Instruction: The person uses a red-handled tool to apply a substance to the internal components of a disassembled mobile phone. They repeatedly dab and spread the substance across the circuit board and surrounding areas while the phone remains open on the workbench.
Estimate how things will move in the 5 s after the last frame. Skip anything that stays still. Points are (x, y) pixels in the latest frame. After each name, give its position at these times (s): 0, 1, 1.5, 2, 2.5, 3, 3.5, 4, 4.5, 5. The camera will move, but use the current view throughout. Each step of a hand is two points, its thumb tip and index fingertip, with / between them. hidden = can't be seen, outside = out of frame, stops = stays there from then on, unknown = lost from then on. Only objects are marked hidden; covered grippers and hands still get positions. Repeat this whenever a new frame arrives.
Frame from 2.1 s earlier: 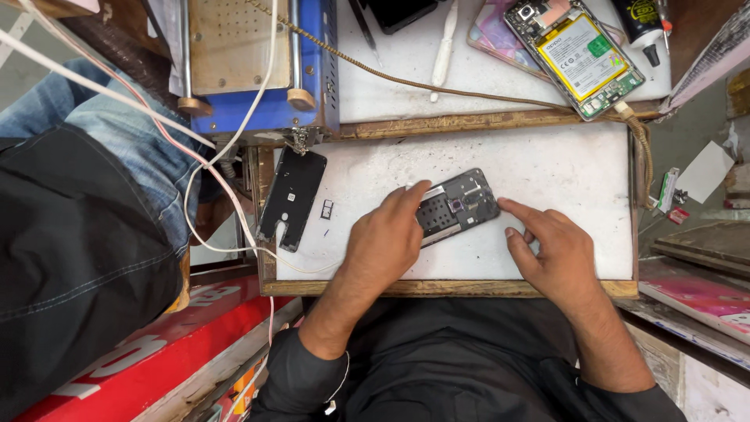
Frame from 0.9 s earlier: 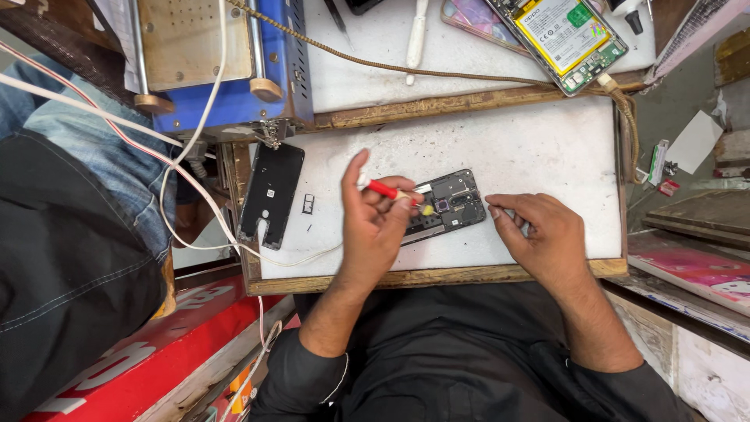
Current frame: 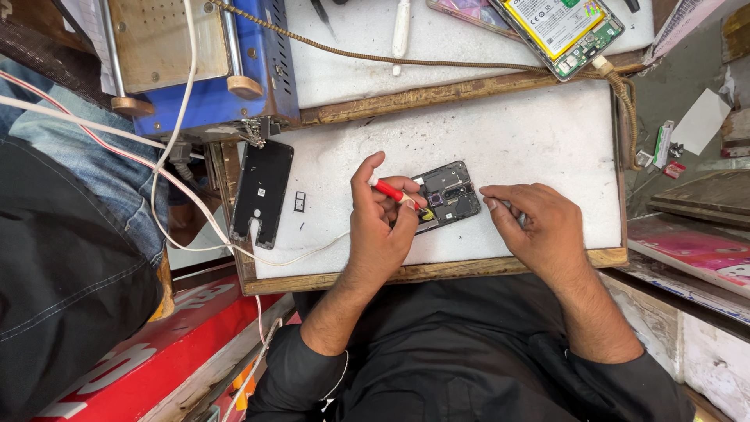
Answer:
red-handled screwdriver: (396, 195) (363, 201) (368, 201) (371, 200) (299, 193) (248, 190) (392, 197) (408, 190) (402, 168) (321, 203)
left hand: (406, 205)/(382, 156) (380, 207)/(339, 171) (384, 205)/(347, 170) (388, 205)/(350, 168) (314, 196)/(309, 179) (253, 187)/(251, 177) (408, 204)/(376, 169) (419, 217)/(404, 169) (410, 194)/(399, 162) (335, 204)/(300, 183)
right hand: (488, 204)/(486, 192) (452, 244)/(437, 213) (448, 236)/(435, 212) (444, 235)/(435, 203) (447, 234)/(441, 207) (482, 212)/(479, 185) (477, 214)/(473, 194) (462, 225)/(474, 179) (467, 222)/(472, 180) (399, 271)/(387, 249)

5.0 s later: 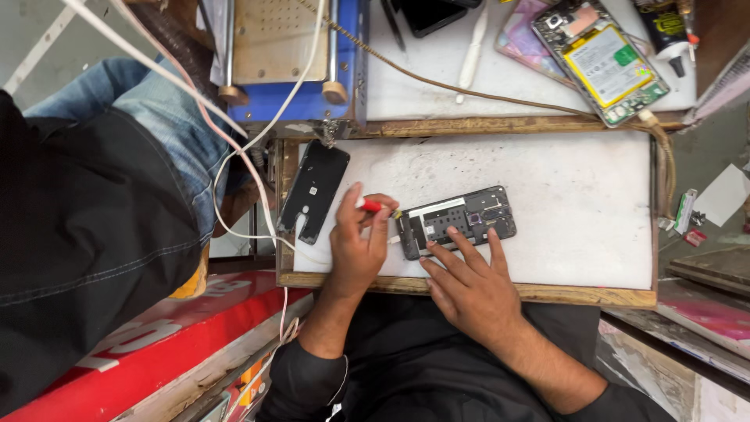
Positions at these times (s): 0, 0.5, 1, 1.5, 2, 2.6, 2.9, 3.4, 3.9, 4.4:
red-handled screwdriver: (374, 207) (375, 207) (401, 216) (403, 208) (389, 213) (383, 203) (384, 205) (344, 212) (347, 218) (356, 216)
left hand: (384, 210)/(360, 186) (390, 208)/(365, 187) (407, 221)/(403, 200) (403, 216)/(409, 192) (393, 213)/(397, 190) (399, 207)/(378, 186) (400, 211)/(379, 181) (362, 211)/(333, 191) (367, 216)/(338, 197) (374, 215)/(348, 193)
right hand: (432, 283)/(424, 261) (432, 282)/(423, 261) (469, 259)/(484, 222) (435, 259)/(429, 240) (419, 224)/(414, 209) (417, 224)/(413, 210) (416, 225)/(412, 208) (406, 223)/(410, 213) (413, 218)/(409, 205) (399, 196)/(402, 190)

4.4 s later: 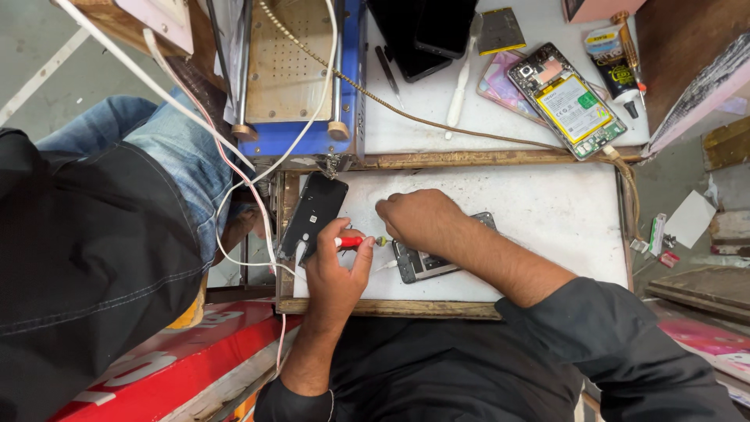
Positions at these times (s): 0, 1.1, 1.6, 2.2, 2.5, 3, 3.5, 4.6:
red-handled screwdriver: (354, 241) (367, 244) (376, 241) (392, 237) (396, 239) (392, 239) (389, 238) (385, 234)
left hand: (371, 240)/(346, 220) (383, 243)/(361, 222) (391, 244)/(380, 225) (396, 241)/(391, 223) (391, 245)/(394, 227) (395, 245)/(401, 224) (389, 244)/(395, 220) (399, 237)/(386, 216)
right hand: (392, 221)/(395, 216) (477, 275)/(474, 247) (474, 275)/(474, 245) (474, 276)/(475, 245) (483, 269)/(489, 235) (484, 270)/(493, 236) stops

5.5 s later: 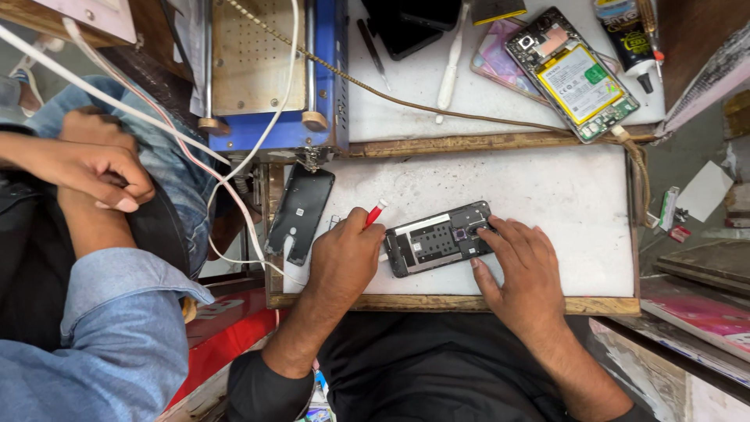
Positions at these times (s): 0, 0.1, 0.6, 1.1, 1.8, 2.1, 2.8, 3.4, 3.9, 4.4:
red-handled screwdriver: (373, 217) (381, 217) (397, 208) (347, 202) (353, 247) (362, 248) (385, 257) hidden hidden hidden
left hand: (380, 238)/(379, 233) (376, 238)/(374, 237) (385, 242)/(383, 233) (354, 224)/(351, 221) (379, 252)/(342, 220) (387, 250)/(360, 226) (383, 264)/(384, 247) (377, 258)/(375, 250) (385, 257)/(380, 244) (385, 255)/(375, 239)
right hand: (477, 263)/(484, 230) (475, 262)/(484, 229) (476, 262)/(483, 229) (475, 264)/(482, 232) (476, 263)/(481, 231) (475, 261)/(482, 229) (464, 269)/(464, 239) stops

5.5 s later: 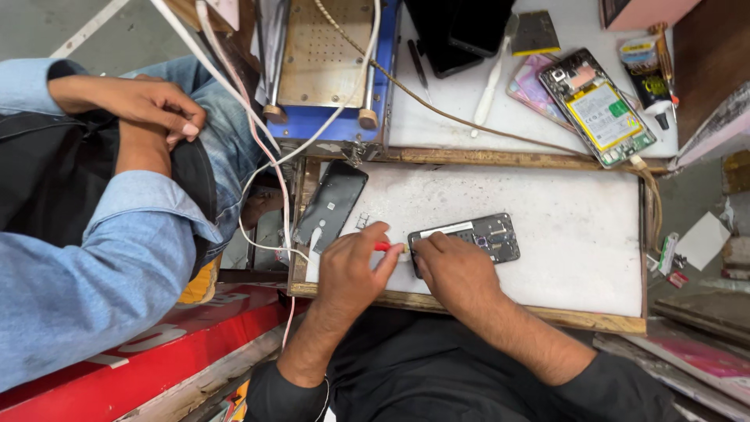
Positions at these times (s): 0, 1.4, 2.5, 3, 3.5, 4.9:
red-handled screwdriver: (384, 246) (398, 244) (433, 251) (419, 245) hidden (383, 241)
left hand: (400, 246)/(383, 223) (415, 244)/(396, 217) (439, 254)/(426, 234) (425, 255)/(412, 239) (422, 250)/(417, 228) (401, 239)/(380, 222)
right hand: (419, 263)/(420, 248) (477, 231)/(486, 226) (627, 379)/(626, 378) (597, 357)/(596, 348) (441, 269)/(437, 254) (427, 261)/(431, 255)

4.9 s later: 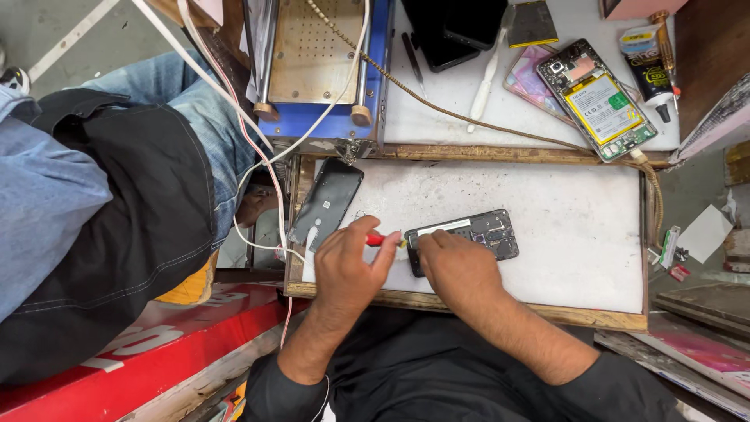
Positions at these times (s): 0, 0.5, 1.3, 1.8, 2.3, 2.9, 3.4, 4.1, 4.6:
red-handled screwdriver: (379, 239) (343, 233) (341, 237) (380, 261) (384, 274) (380, 275) (381, 276) (425, 268) hidden
left hand: (397, 237)/(375, 220) (362, 226)/(337, 211) (360, 230)/(334, 218) (398, 260)/(380, 242) (403, 268)/(378, 260) (398, 271)/(372, 259) (399, 272)/(372, 261) (425, 265)/(418, 254) (418, 262)/(410, 246)
right hand: (424, 258)/(428, 252) (385, 240)/(389, 232) (385, 234)/(387, 227) (444, 244)/(440, 233) (433, 276)/(434, 268) (440, 283)/(442, 272) (446, 290)/(447, 287) (441, 300)/(433, 283) (436, 288)/(433, 274)

